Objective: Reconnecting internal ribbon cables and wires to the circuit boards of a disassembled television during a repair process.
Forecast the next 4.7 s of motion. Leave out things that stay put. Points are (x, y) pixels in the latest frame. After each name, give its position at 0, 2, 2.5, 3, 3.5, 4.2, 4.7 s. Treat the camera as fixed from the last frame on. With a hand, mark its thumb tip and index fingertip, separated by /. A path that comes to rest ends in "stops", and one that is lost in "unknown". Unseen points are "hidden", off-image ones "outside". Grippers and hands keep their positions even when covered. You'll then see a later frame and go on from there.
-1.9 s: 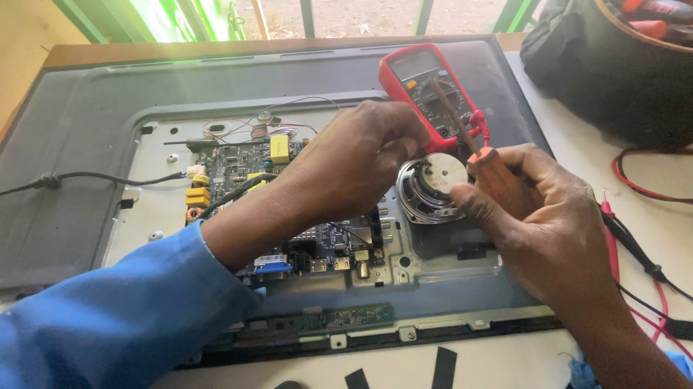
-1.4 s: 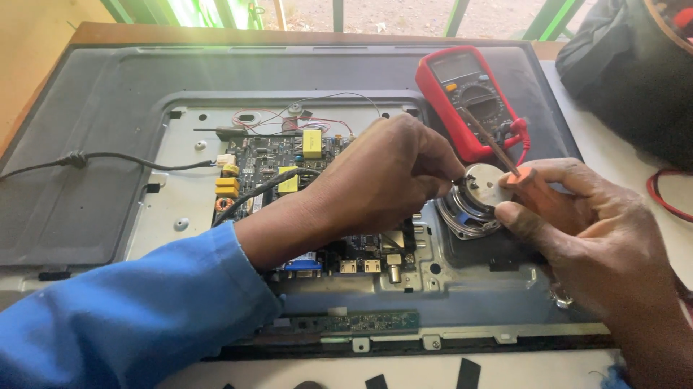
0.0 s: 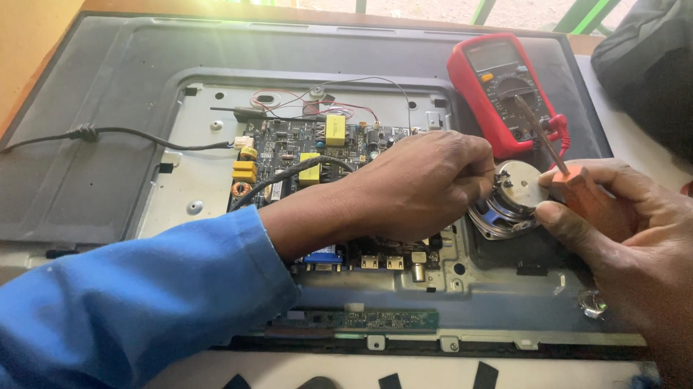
orange-handled screwdriver: (572, 182) hidden (281, 303) (280, 293) (292, 285) (237, 303) (178, 333)
small round metal speaker: (509, 199) (474, 192) (474, 192) (474, 192) (474, 192) hidden hidden
left hand: (474, 184)/(472, 198) (110, 285)/(138, 258) (80, 328)/(107, 337) (38, 309)/(94, 298) (27, 335)/(85, 326) (12, 358)/(64, 366) outside/(50, 375)

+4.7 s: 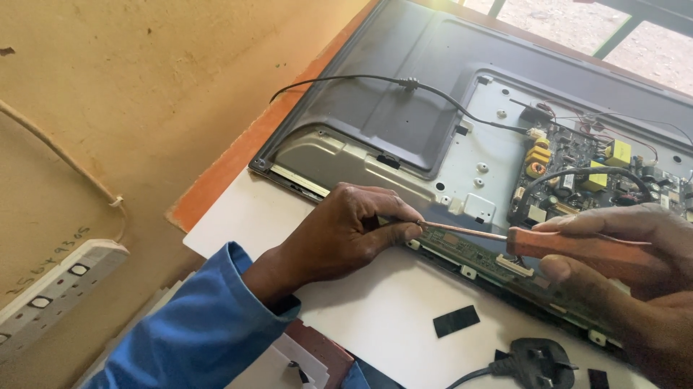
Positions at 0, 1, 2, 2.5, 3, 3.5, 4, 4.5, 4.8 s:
orange-handled screwdriver: (527, 242) (503, 231) (451, 196) (464, 199) (461, 209) (454, 218) (455, 242) stops
left hand: (420, 230)/(425, 231) (414, 241)/(437, 232) (419, 252)/(428, 236) (446, 255)/(434, 237) (430, 242)/(433, 237) (442, 244)/(439, 232) (446, 253)/(438, 241) (451, 257)/(439, 246) (445, 249)/(440, 239)
right hand: (544, 267)/(561, 235) (502, 243)/(511, 223) (445, 212)/(461, 202) (407, 212)/(484, 207) (449, 230)/(460, 189) (453, 204)/(485, 197) (434, 210)/(488, 213) (417, 197)/(521, 231) (427, 202)/(507, 220)

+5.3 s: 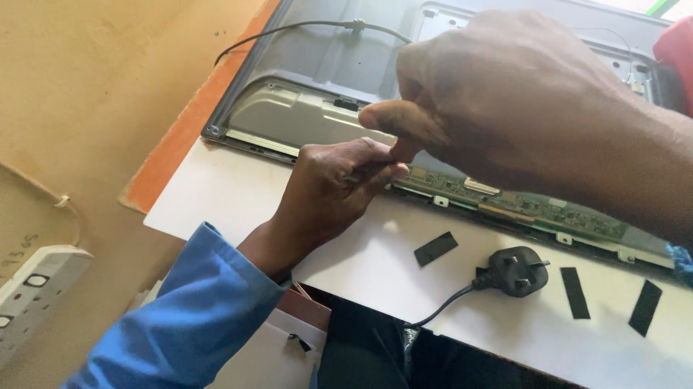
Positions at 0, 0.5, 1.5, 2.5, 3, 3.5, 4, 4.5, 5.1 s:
orange-handled screwdriver: (405, 149) (395, 149) hidden hidden hidden (422, 70) (407, 79) (537, 63) (677, 45)
left hand: (402, 173)/(400, 160) (398, 170)/(391, 162) (359, 182)/(393, 165) (361, 183)/(337, 196) (354, 184)/(349, 199) (344, 194)/(332, 200) (347, 192)/(329, 199) (361, 189)/(341, 198) (355, 90)/(355, 78)
right hand: (365, 111)/(448, 138) (351, 96)/(453, 130) (455, 127)/(436, 102) (362, 103)/(401, 89) (367, 103)/(418, 85) (412, 101)/(427, 70) (415, 116)/(419, 69) (420, 112)/(421, 91) (684, 100)/outside

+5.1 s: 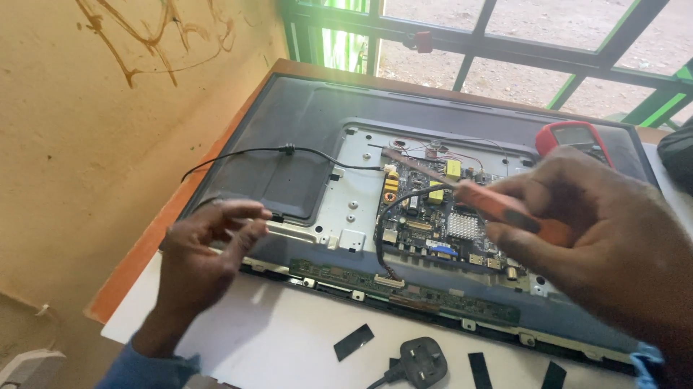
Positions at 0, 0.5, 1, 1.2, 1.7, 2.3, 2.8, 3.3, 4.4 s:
orange-handled screwdriver: (476, 198) (664, 193) (649, 209) (632, 213) (616, 217) (618, 211) (617, 206) (608, 239) (599, 231)
left hand: (264, 227)/(265, 217) (252, 135)/(255, 135) (278, 137)/(287, 135) (308, 145)/(311, 143) (489, 269)/(497, 248) (505, 252)/(512, 241) (487, 264)/(501, 246) (553, 257)/(570, 240) (498, 192)/(491, 181)
right hand: (491, 237)/(533, 224) (638, 209)/(628, 194) (620, 214)/(612, 209) (605, 218)/(599, 210) (594, 229)/(585, 230) (595, 225)/(577, 209) (577, 224)/(587, 209) (557, 280)/(557, 241) (630, 249)/(621, 216)

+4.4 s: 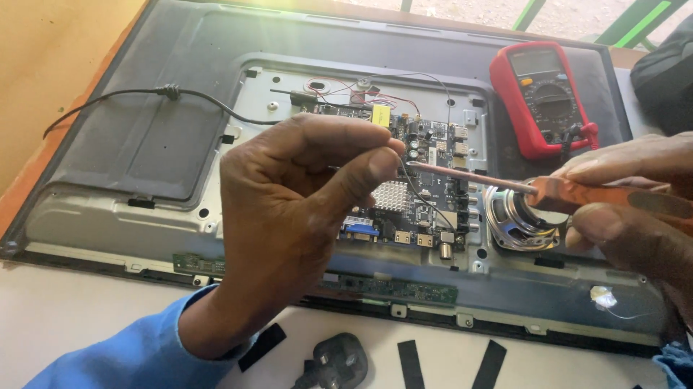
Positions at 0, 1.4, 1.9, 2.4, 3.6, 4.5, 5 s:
orange-handled screwdriver: (550, 193) (510, 301) (466, 304) (445, 297) (438, 303) (435, 318) (442, 306)
left hand: (395, 158)/(387, 140) (403, 317)/(419, 316) (407, 312)/(404, 321) (397, 300)/(401, 318) (419, 320)/(409, 327) (407, 322)/(399, 337) (398, 317)/(395, 338)
right hand: (586, 218)/(579, 172) (516, 324)/(541, 276) (452, 324)/(472, 301) (434, 321)/(451, 299) (431, 335)/(431, 289) (429, 343)/(415, 279) (414, 329)/(452, 274)

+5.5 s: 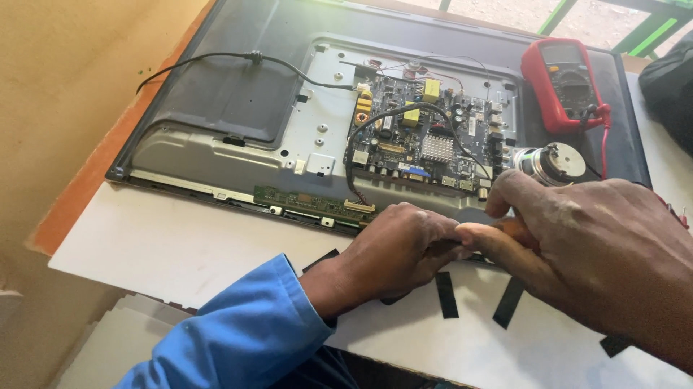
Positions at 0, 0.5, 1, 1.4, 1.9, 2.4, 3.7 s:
orange-handled screwdriver: (505, 229) (506, 224) (493, 230) (502, 237) outside (584, 135) (583, 141)
small round metal speaker: (550, 166) (550, 166) (550, 166) (550, 166) (550, 166) (561, 154) (548, 163)
left hand: (462, 249)/(467, 245) (471, 250)/(469, 248) (469, 249)/(449, 261) (456, 248)/(457, 257) (448, 162)/(460, 139) (420, 152)/(429, 142) (425, 160)/(431, 149)
right hand: (468, 237)/(511, 215) (477, 228)/(504, 194) (480, 249)/(495, 201) (478, 250)/(509, 210) outside (564, 152)/(549, 150) (560, 169)/(564, 173)

